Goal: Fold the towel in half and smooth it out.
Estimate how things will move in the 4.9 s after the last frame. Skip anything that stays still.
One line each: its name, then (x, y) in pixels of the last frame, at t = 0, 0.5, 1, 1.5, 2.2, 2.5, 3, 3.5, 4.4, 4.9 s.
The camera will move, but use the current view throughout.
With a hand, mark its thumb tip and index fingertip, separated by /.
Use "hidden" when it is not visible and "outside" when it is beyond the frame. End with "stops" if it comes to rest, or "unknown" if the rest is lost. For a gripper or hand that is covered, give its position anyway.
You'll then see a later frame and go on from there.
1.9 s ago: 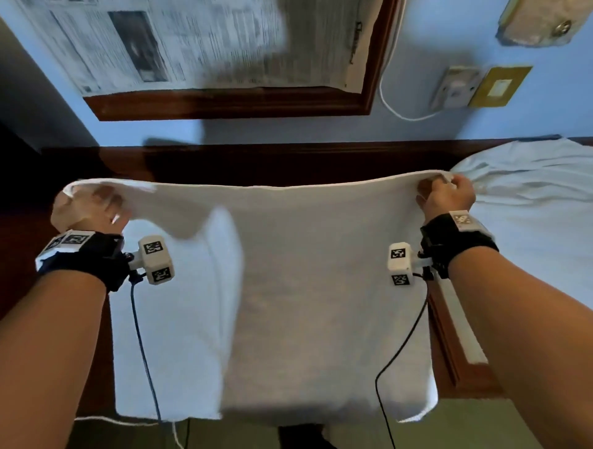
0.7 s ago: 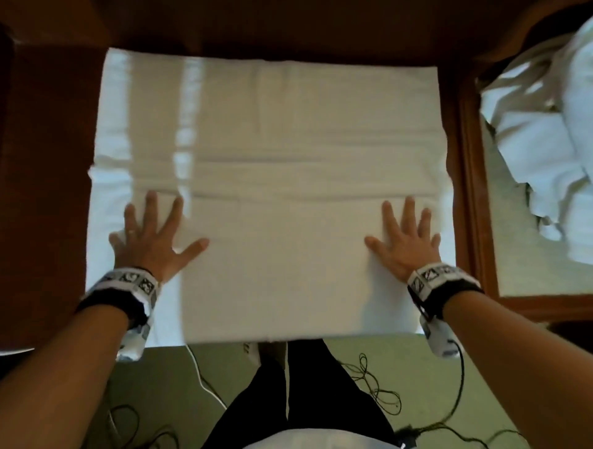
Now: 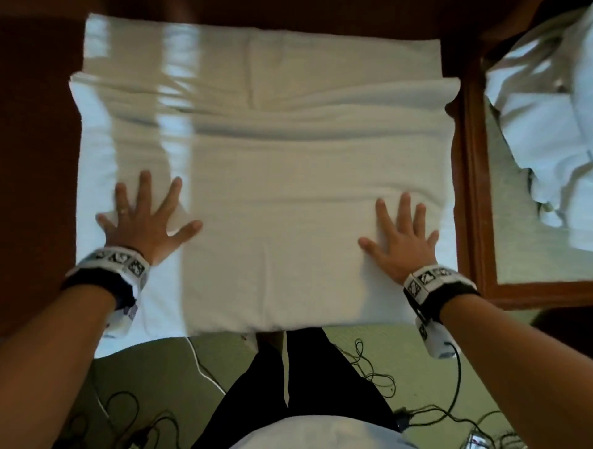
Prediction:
white hotel towel with gold lettering: (269, 190) (266, 186) (270, 202) (271, 222) (271, 195) (272, 171) (270, 182) (269, 188) (274, 195) (273, 223)
left hand: (201, 224)/(177, 180) (200, 275)/(178, 233) (185, 334)/(190, 286) (131, 346)/(150, 335) (95, 208)/(101, 217) (107, 178)/(123, 182) (194, 263)/(172, 224) (239, 276)/(219, 230) (201, 264)/(186, 221) (199, 219)/(188, 204)
right hand: (362, 240)/(379, 202) (378, 286)/(397, 252) (387, 323)/(370, 282) (420, 330)/(412, 326) (447, 206)/(431, 208) (425, 174)/(415, 174) (371, 252)/(385, 219) (297, 263)/(301, 226) (344, 255)/(356, 218) (370, 226)/(372, 208)

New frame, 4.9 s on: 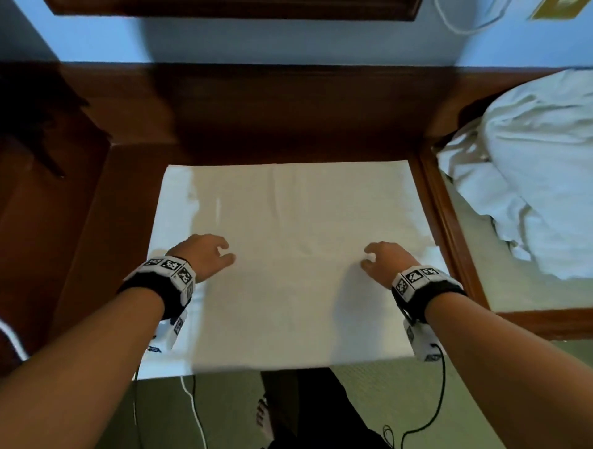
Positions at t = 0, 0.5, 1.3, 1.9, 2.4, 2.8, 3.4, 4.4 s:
white hotel towel with gold lettering: (289, 259) (292, 256) (297, 234) (289, 271) (290, 273) (292, 271) (290, 276) (263, 264)
left hand: (235, 255)/(227, 248) (232, 184)/(233, 168) (213, 169)/(205, 169) (212, 326)/(216, 300) (208, 339)/(223, 301) (191, 338)/(211, 296) (214, 311)/(203, 281) (253, 276)/(239, 247)
right hand: (365, 259)/(366, 248) (368, 183)/(362, 164) (387, 159)/(390, 161) (416, 320)/(408, 299) (428, 320)/(413, 286) (383, 325)/(363, 297) (319, 317)/(322, 284) (414, 267)/(422, 263)

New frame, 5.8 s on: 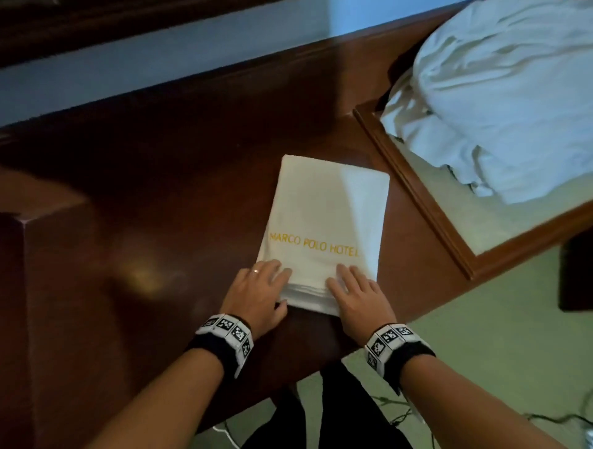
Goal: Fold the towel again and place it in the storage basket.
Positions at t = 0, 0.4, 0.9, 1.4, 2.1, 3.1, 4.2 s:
white hotel towel with gold lettering: (324, 231) (334, 229) (333, 241) (336, 245) (338, 235) (356, 259) outside
left hand: (280, 316)/(283, 283) (287, 277)/(303, 262) (289, 308)/(292, 300) (308, 318)/(289, 304) (320, 231)/(312, 199) (323, 262)/(305, 255) outside
right hand: (353, 317)/(336, 290) (381, 285)/(370, 273) (385, 315)/(379, 302) (371, 319)/(376, 317) (356, 226)/(361, 203) (388, 261)/(403, 264) outside

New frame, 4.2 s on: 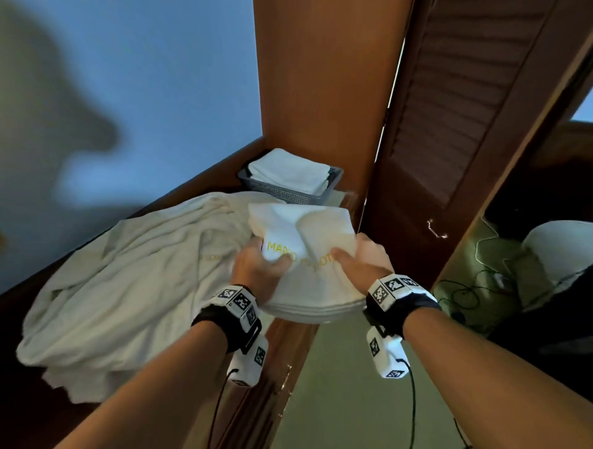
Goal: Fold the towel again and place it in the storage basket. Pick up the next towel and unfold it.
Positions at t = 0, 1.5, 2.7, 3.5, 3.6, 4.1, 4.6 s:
white hotel towel with gold lettering: (304, 257) (290, 146) (293, 161) (273, 165) stops
white hotel towel with gold lettering: (139, 282) (139, 282) (139, 282) (139, 282) (139, 282) (177, 262) (182, 270)
left hand: (293, 254)/(276, 255) (297, 160)/(290, 160) (280, 169)/(264, 161) (216, 173)/(208, 176) (195, 185)/(186, 189) (203, 256)/(192, 256) (86, 225)/(91, 227)
right hand: (334, 247)/(350, 248) (303, 145)/(307, 144) (303, 172)/(300, 165) (266, 184)/(266, 185) (248, 192)/(249, 194) (215, 243)/(204, 238) (160, 202)/(158, 205)

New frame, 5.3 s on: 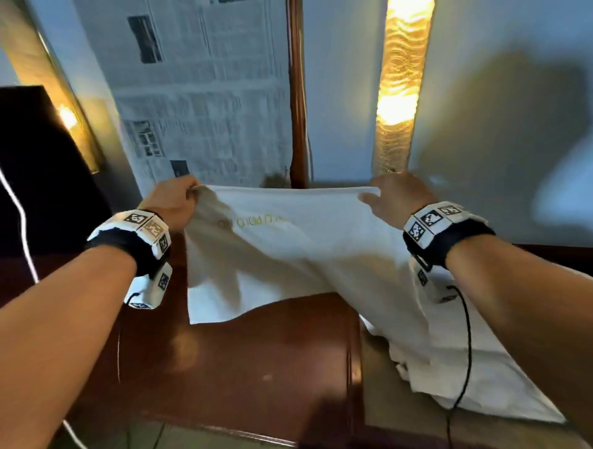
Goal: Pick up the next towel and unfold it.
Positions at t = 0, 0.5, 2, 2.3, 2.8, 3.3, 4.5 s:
white hotel towel with gold lettering: (338, 255) (324, 330) (364, 288) (340, 294) (280, 349) (217, 403) (136, 415)
left hand: (192, 194)/(196, 199) (266, 236)/(261, 253) (351, 159)/(332, 189) (309, 194)/(287, 218) (269, 203)/(271, 243) (168, 226)/(171, 264) (109, 244)/(113, 277)
right hand: (360, 191)/(368, 186) (306, 236)/(317, 226) (394, 233)/(423, 241) (428, 246)/(418, 252) (293, 250)/(314, 273) (328, 313)/(307, 302) (162, 285)/(188, 292)

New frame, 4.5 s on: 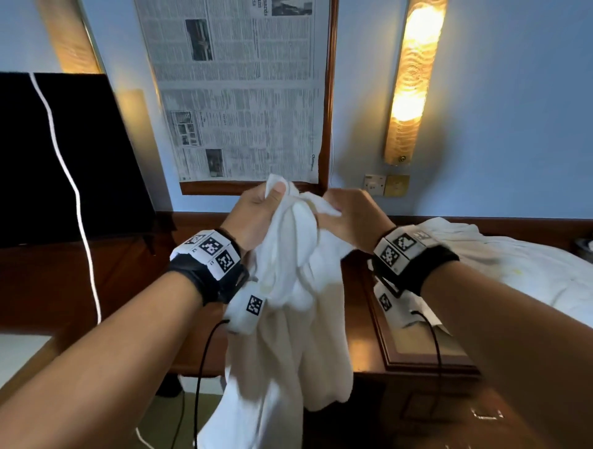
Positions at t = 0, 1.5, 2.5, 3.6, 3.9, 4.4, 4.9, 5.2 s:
white hotel towel with gold lettering: (292, 310) (320, 284) (302, 332) (287, 321) (287, 319) (294, 324) (311, 330) (315, 330)
left hand: (280, 185)/(290, 206) (291, 117)/(290, 120) (322, 205)/(310, 217) (265, 179)/(263, 195) (314, 213)/(311, 223) (282, 197)/(277, 215) (283, 192)/(279, 207) (325, 233)/(330, 241)
right hand: (312, 215)/(331, 219) (306, 108)/(300, 104) (319, 187)/(318, 199) (398, 321)/(393, 321) (312, 243)/(315, 246) (321, 324)/(325, 332) (429, 391)/(429, 389) (334, 257)/(334, 248)

